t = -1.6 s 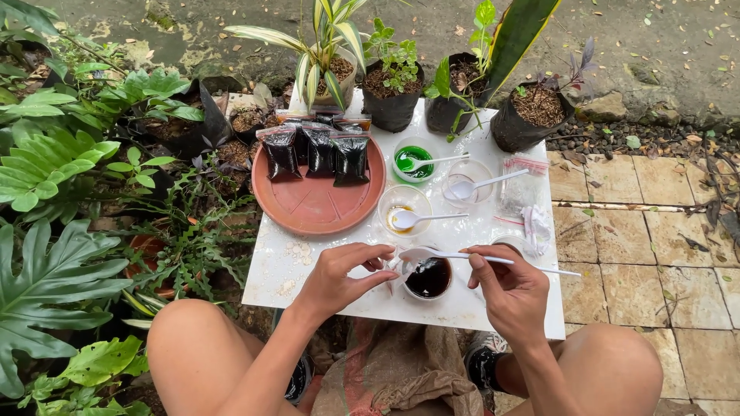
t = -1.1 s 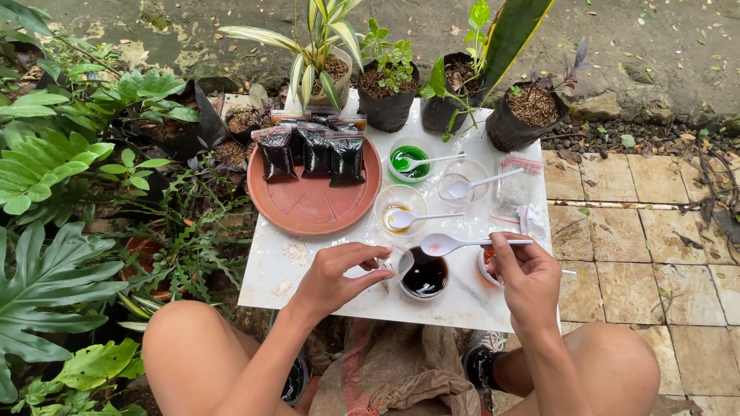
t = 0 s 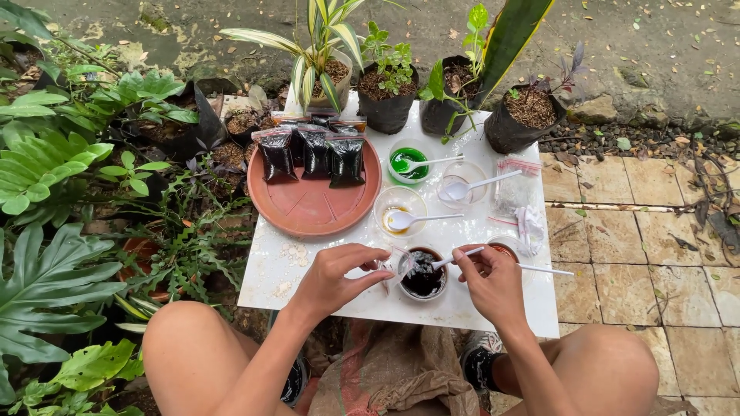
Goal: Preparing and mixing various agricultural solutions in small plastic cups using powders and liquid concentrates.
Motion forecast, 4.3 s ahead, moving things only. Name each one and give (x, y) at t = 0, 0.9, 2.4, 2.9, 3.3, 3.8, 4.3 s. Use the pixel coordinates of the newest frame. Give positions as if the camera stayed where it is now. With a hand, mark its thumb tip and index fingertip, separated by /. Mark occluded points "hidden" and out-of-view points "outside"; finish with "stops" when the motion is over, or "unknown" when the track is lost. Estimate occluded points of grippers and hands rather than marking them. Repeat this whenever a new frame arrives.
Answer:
white plastic spoon: (449, 260) (467, 247) (457, 256) (450, 260) (448, 262) (458, 258) (468, 250)
right hand: (456, 253)/(455, 251) (492, 243)/(487, 241) (474, 249)/(471, 247) (462, 253)/(460, 251) (455, 253)/(453, 252) (474, 248)/(470, 249) (489, 242)/(485, 242)

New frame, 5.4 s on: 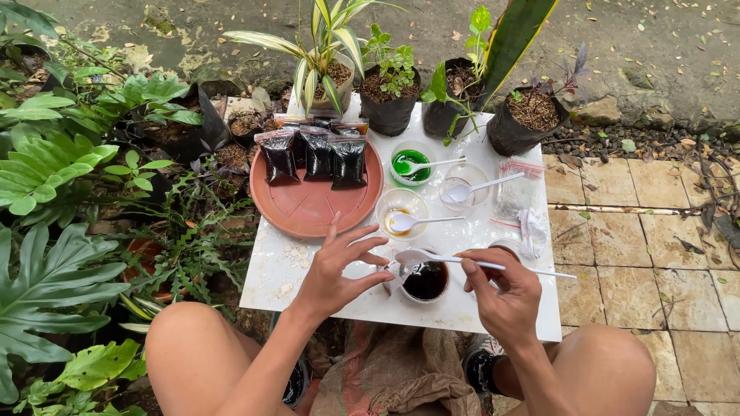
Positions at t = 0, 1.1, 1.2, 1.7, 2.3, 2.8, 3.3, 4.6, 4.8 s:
white plastic spoon: (447, 259) (470, 256) (469, 256) (464, 260) (472, 254) (439, 258) (477, 243) (449, 264) (453, 262)
left hand: (392, 279)/(387, 243) (385, 271)/(386, 238) (386, 272)/(385, 238) (386, 276)/(386, 240) (389, 275)/(390, 240) (387, 276)/(381, 239) (383, 269)/(387, 239) (382, 270)/(389, 265) (383, 269)/(390, 266)
right hand: (465, 264)/(464, 255) (486, 250)/(482, 250) (484, 252)/(481, 252) (481, 253)/(477, 253) (496, 247)/(493, 245) (456, 263)/(453, 256) (503, 242)/(499, 239) (455, 258)/(455, 256) (460, 258)/(459, 255)

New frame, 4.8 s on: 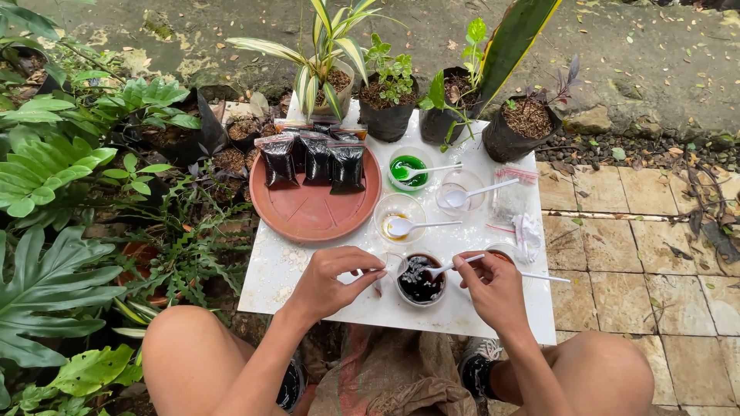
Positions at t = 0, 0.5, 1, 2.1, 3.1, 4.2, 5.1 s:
white plastic spoon: (450, 266) (461, 260) (458, 252) (441, 263) (463, 253) (450, 266) (467, 251)
left hand: (382, 271)/(389, 268) (384, 273)/(390, 265) (384, 276)/(388, 254) (384, 278)/(384, 247) (377, 269)/(383, 260) (379, 272)/(385, 272) (383, 272)/(387, 262)
right hand: (457, 261)/(456, 259) (482, 252)/(478, 250) (483, 248)/(478, 247) (457, 267)/(449, 260) (481, 246)/(479, 245) (460, 258)/(459, 256) (489, 246)/(485, 247)

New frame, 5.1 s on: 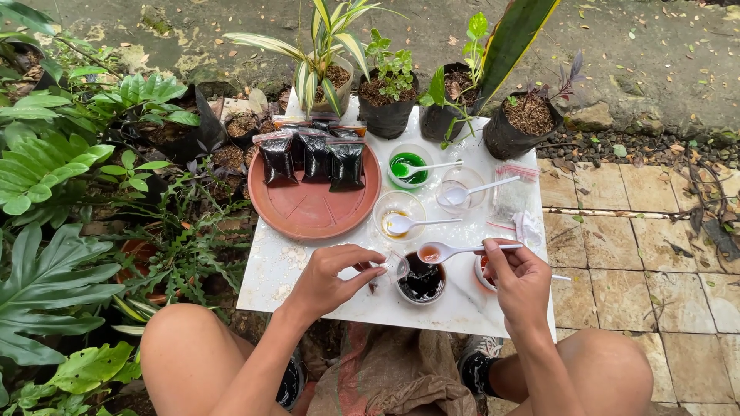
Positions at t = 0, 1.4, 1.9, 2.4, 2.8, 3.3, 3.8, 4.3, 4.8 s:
white plastic spoon: (467, 248) (420, 266) (419, 266) (424, 267) (428, 266) (454, 253) (466, 254) (458, 258) (452, 263)
left hand: (383, 271)/(387, 260) (382, 285)/(385, 254) (382, 277)/(386, 258) (383, 277)/(385, 263) (381, 275)/(385, 262) (383, 273)/(383, 260) (383, 272)/(384, 259) (380, 270)/(380, 252) (376, 267)/(381, 256)
right hand: (490, 244)/(485, 245) (432, 274)/(427, 265) (431, 274)/(425, 265) (438, 271)/(432, 263) (443, 269)/(440, 262) (478, 253)/(475, 249) (487, 248)/(482, 248) (474, 252)/(472, 255) (462, 258)/(461, 256)

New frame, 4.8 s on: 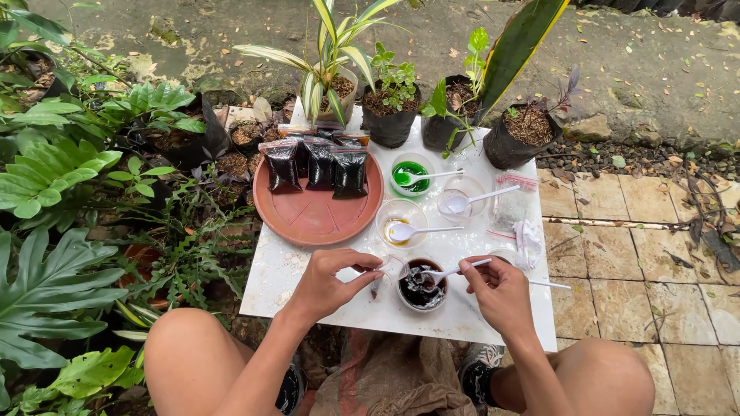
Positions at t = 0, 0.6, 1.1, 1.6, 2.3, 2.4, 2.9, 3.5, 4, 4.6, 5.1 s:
white plastic spoon: (453, 270) (459, 268) (470, 256) (446, 264) (467, 261) (458, 268) (447, 272) (449, 273) (462, 265) (447, 261) (467, 258)
right hand: (463, 266)/(462, 263) (477, 260)/(472, 258) (495, 252)/(491, 250) (466, 268)/(461, 262) (488, 256)/(485, 256) (473, 261)/(471, 263) (460, 265)/(459, 263) (459, 265)/(459, 263) (482, 259)/(477, 257) (467, 263)/(465, 258) (493, 260)/(489, 253)

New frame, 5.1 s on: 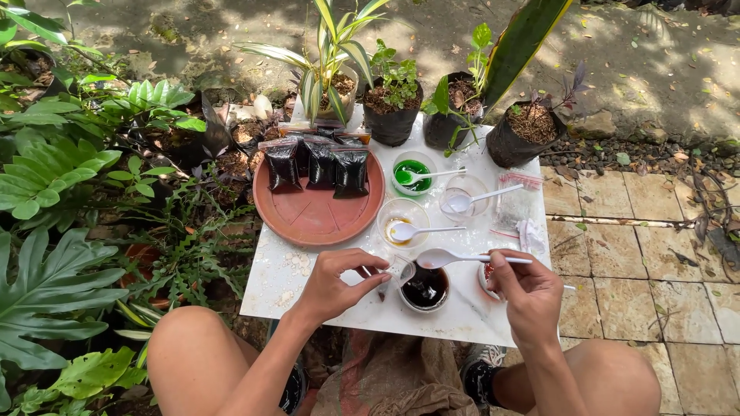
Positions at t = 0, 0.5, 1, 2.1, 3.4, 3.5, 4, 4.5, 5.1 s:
white plastic spoon: (469, 258) (467, 264) (456, 271) (464, 267) (466, 258) (470, 257) (452, 273) (450, 274) (457, 271)
right hand: (496, 260)/(492, 253) (485, 259)/(484, 255) (465, 265)/(464, 263) (484, 260)/(481, 256) (491, 258)/(487, 254) (493, 257)/(490, 252) (467, 265)/(467, 262) (459, 267)/(460, 263) (469, 265)/(468, 262)

